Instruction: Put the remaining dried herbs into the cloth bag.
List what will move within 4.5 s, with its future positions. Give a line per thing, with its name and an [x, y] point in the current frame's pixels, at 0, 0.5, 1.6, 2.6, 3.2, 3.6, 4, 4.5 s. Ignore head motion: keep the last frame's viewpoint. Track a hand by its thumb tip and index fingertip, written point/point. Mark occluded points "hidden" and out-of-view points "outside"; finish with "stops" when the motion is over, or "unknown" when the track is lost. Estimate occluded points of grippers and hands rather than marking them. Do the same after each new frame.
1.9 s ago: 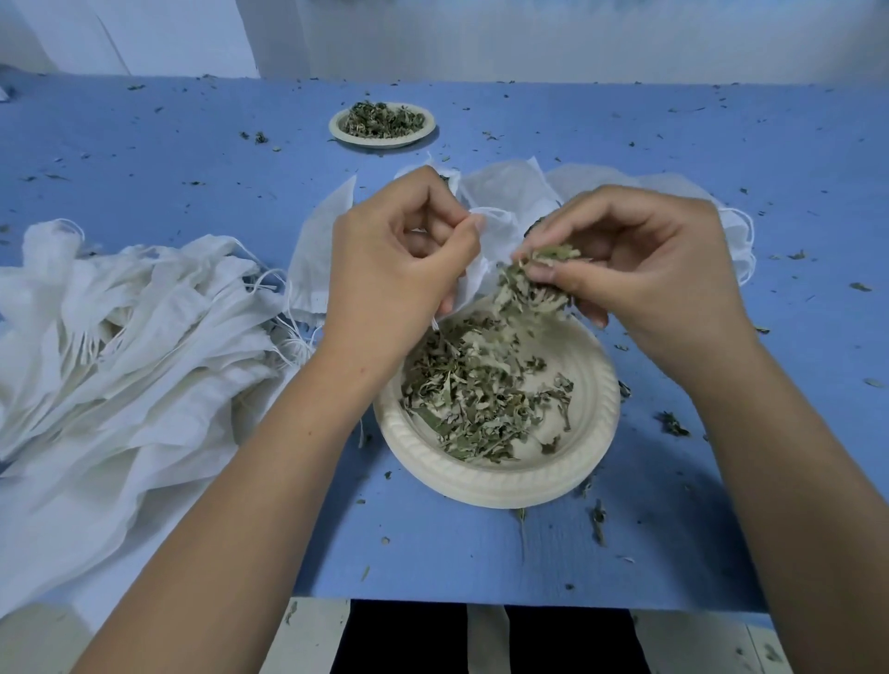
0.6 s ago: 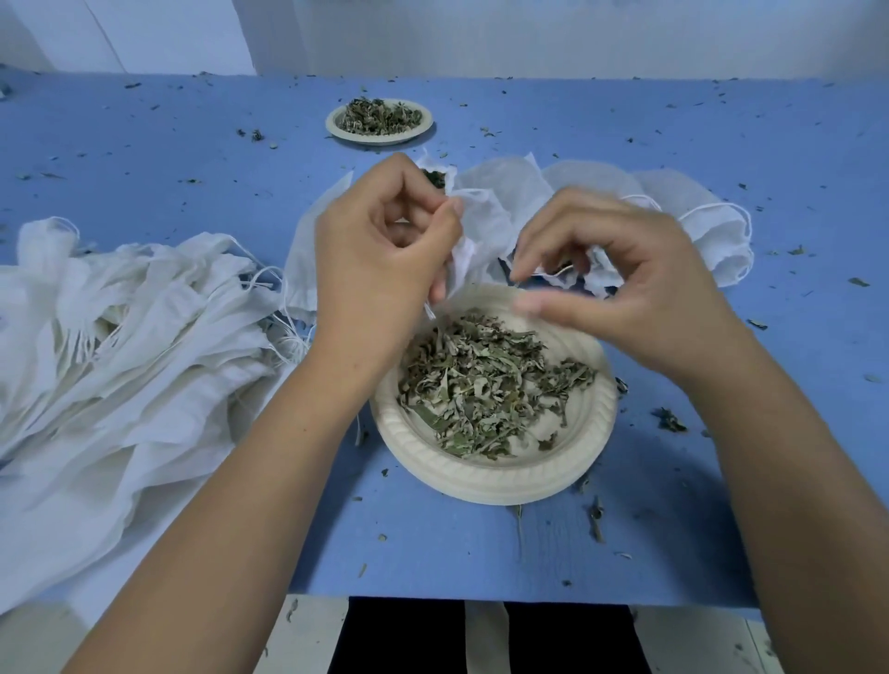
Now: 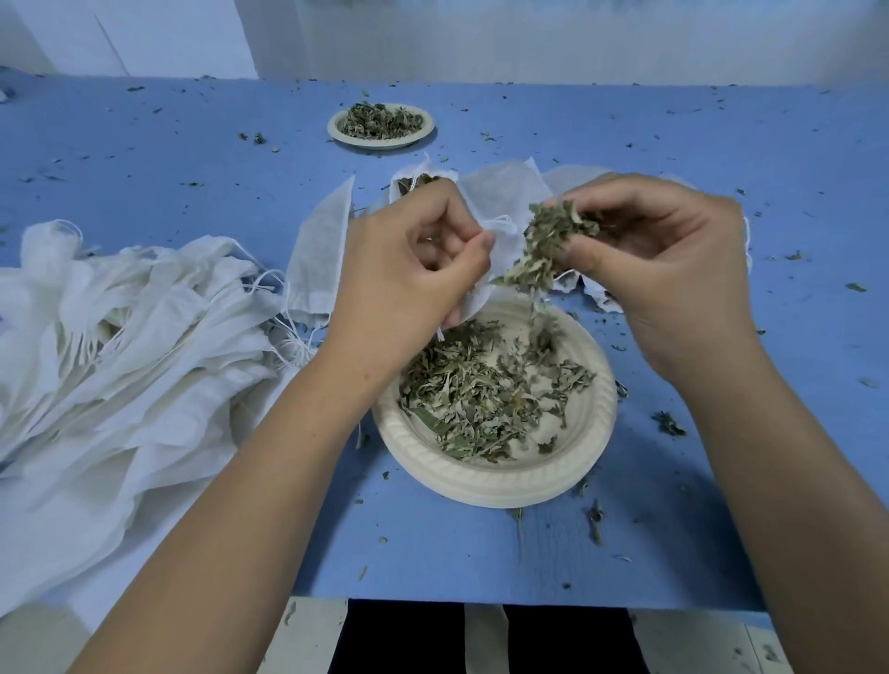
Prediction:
white cloth drawstring bag: [493, 254] [480, 280] [491, 282] [492, 266] [466, 234] [471, 236] [486, 247] [491, 275]
bunch of dried green herbs: [545, 247] [505, 276] [521, 255] [485, 391] [462, 390] [469, 389] [534, 294] [515, 270]
left hand: [485, 233]/[466, 256] [490, 227]/[474, 245] [492, 234]/[472, 256] [485, 225]/[469, 248] [436, 195]/[423, 213] [445, 195]/[430, 221] [466, 209]/[451, 234] [489, 225]/[476, 244]
right hand: [536, 250]/[553, 182] [514, 277]/[495, 265] [528, 246]/[539, 217] [536, 237]/[510, 252] [479, 436]/[509, 432] [482, 448]/[463, 421] [519, 301]/[524, 275] [516, 278]/[500, 258]

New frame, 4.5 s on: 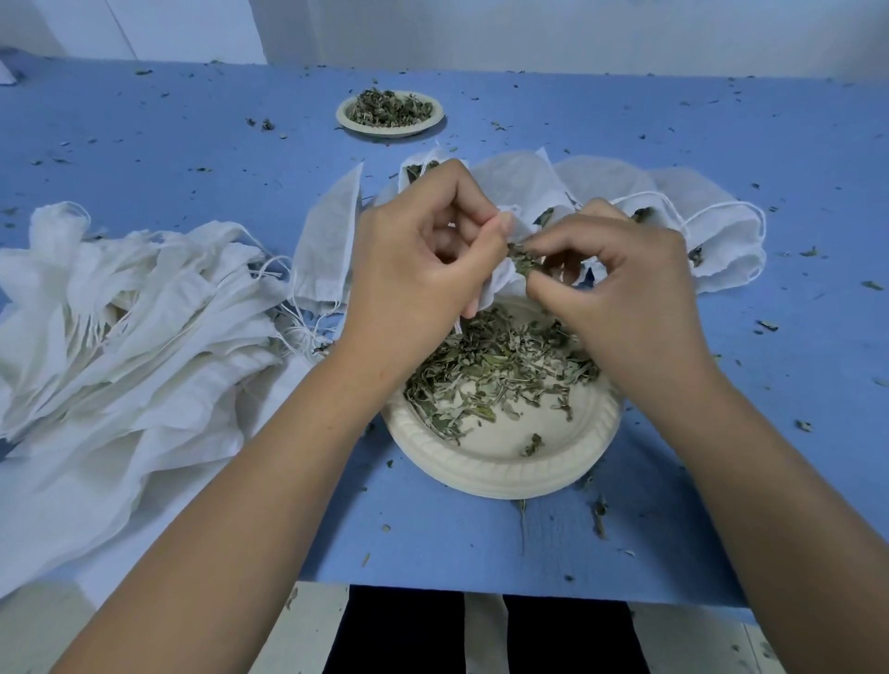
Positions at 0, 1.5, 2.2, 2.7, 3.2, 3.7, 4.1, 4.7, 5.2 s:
white cloth drawstring bag: [501, 264] [498, 232] [499, 260] [490, 246] [507, 299] [495, 259] [494, 237] [494, 239] [506, 270]
bunch of dried green herbs: [525, 260] [463, 380] [548, 234] [522, 246] [512, 372] [512, 372] [467, 375] [477, 377] [567, 218]
left hand: [500, 213]/[486, 232] [471, 189]/[457, 212] [495, 211]/[479, 237] [484, 200]/[464, 229] [515, 239]/[493, 263] [491, 209]/[469, 233] [471, 193]/[453, 220] [472, 194]/[454, 221] [503, 226]/[483, 251]
right hand: [526, 269]/[511, 247] [437, 408]/[410, 344] [543, 227]/[571, 205] [506, 274]/[514, 203] [526, 274]/[502, 276] [529, 255]/[511, 246] [495, 338]/[511, 396] [500, 370]/[487, 351] [570, 217]/[583, 189]

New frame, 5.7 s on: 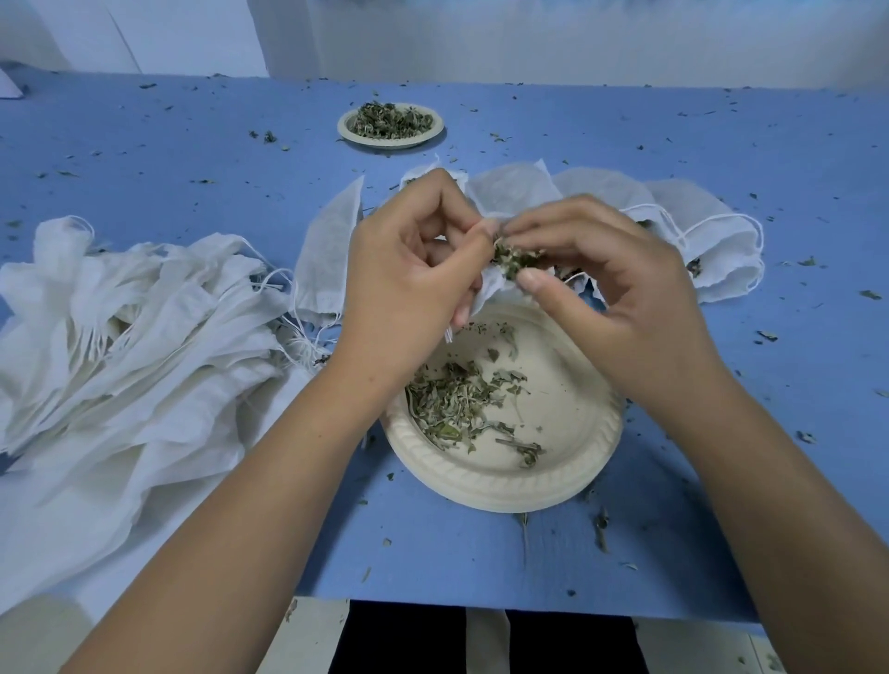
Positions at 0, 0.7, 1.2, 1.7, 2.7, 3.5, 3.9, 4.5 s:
white cloth drawstring bag: [493, 275] [499, 262] [497, 254] [485, 243] [492, 247] [495, 250] [506, 284] [505, 276]
bunch of dried green herbs: [518, 258] [515, 261] [458, 402] [458, 402] [462, 413] [528, 344] [520, 258] [451, 405]
left hand: [486, 219]/[472, 244] [485, 212]/[470, 239] [484, 207]/[464, 238] [453, 204]/[443, 226] [463, 205]/[449, 228] [470, 209]/[452, 237] [504, 234]/[486, 265] [499, 222]/[487, 251]
right hand: [517, 272]/[505, 238] [591, 227]/[532, 258] [517, 282]/[522, 261] [539, 258]/[556, 331] [515, 470]/[457, 410] [526, 351]/[529, 340] [523, 272]/[516, 274] [519, 307]/[490, 319]

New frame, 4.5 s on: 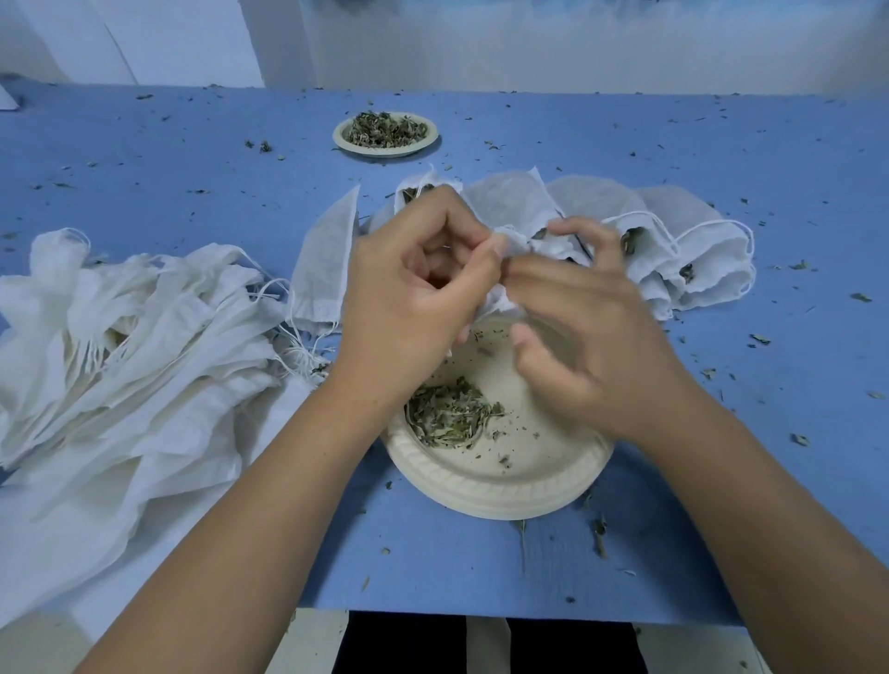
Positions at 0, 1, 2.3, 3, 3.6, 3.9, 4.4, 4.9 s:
white cloth drawstring bag: [500, 285] [498, 289] [499, 266] [499, 293] [492, 267] [492, 253] [401, 244] [378, 225]
bunch of dried green herbs: [449, 413] [449, 413] [539, 239] [437, 417] [437, 417] [437, 417] [437, 417] [452, 437]
left hand: [493, 232]/[482, 261] [497, 233]/[482, 260] [484, 223]/[467, 250] [490, 230]/[480, 257] [478, 215]/[459, 246] [464, 207]/[449, 235] [380, 163]/[367, 183] [327, 151]/[319, 183]
right hand: [514, 315]/[486, 328] [525, 277]/[478, 326] [541, 255]/[553, 219] [518, 279]/[500, 313] [520, 279]/[516, 303] [534, 250]/[514, 262] [402, 283]/[455, 300] [455, 455]/[421, 427]

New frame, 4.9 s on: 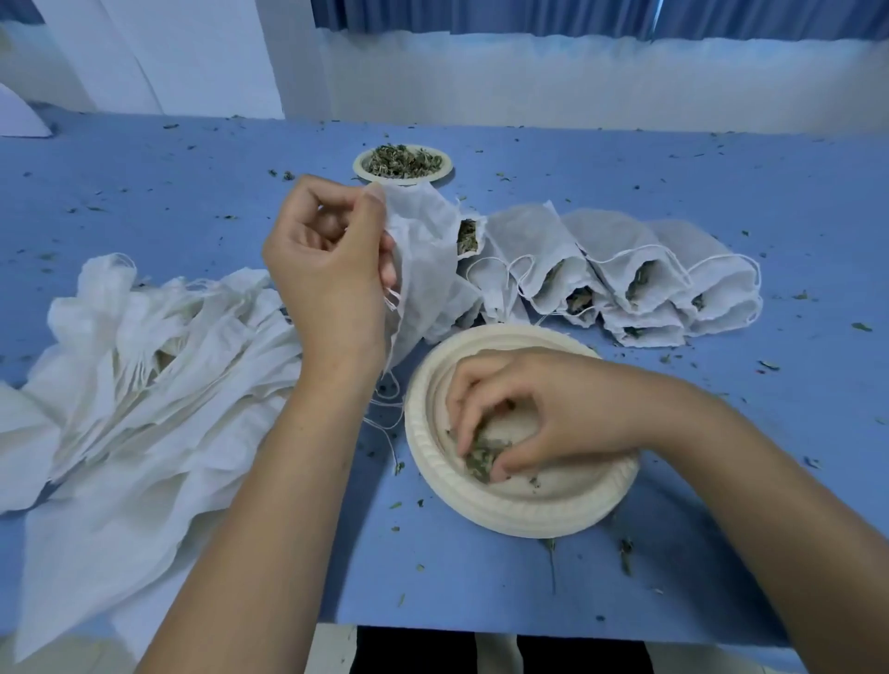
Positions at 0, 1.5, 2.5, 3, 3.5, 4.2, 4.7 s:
white cloth drawstring bag: [417, 257] [500, 289] [489, 277] [482, 277] [482, 276] [480, 277] [522, 308]
bunch of dried green herbs: [482, 457] [523, 292] [529, 418] [492, 455] [484, 460] hidden hidden
left hand: [373, 190]/[367, 220] [493, 250]/[485, 273] [466, 234]/[457, 259] [457, 225]/[447, 253] [455, 224]/[448, 250] [457, 227]/[446, 253] [523, 263]/[513, 288]
right hand: [484, 475]/[452, 448] [522, 310]/[515, 280] [564, 283]/[557, 301] [510, 448]/[477, 432] [507, 459]/[472, 411] [487, 475]/[482, 483] [531, 299]/[530, 291]

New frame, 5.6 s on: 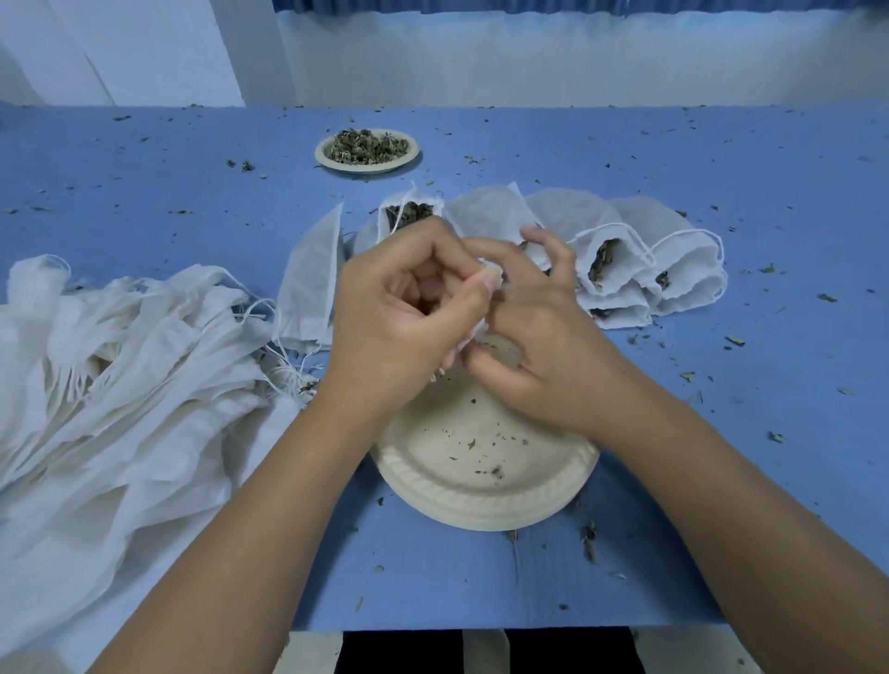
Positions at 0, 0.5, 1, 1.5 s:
white cloth drawstring bag: [482, 299] [526, 124] [483, 193] [467, 199]
left hand: [486, 267]/[470, 292] [591, 146]/[567, 181] [448, 204]/[459, 198] [438, 242]/[429, 226]
right hand: [459, 328]/[444, 344] [595, 225]/[568, 222] [500, 254]/[458, 246] [535, 263]/[492, 230]

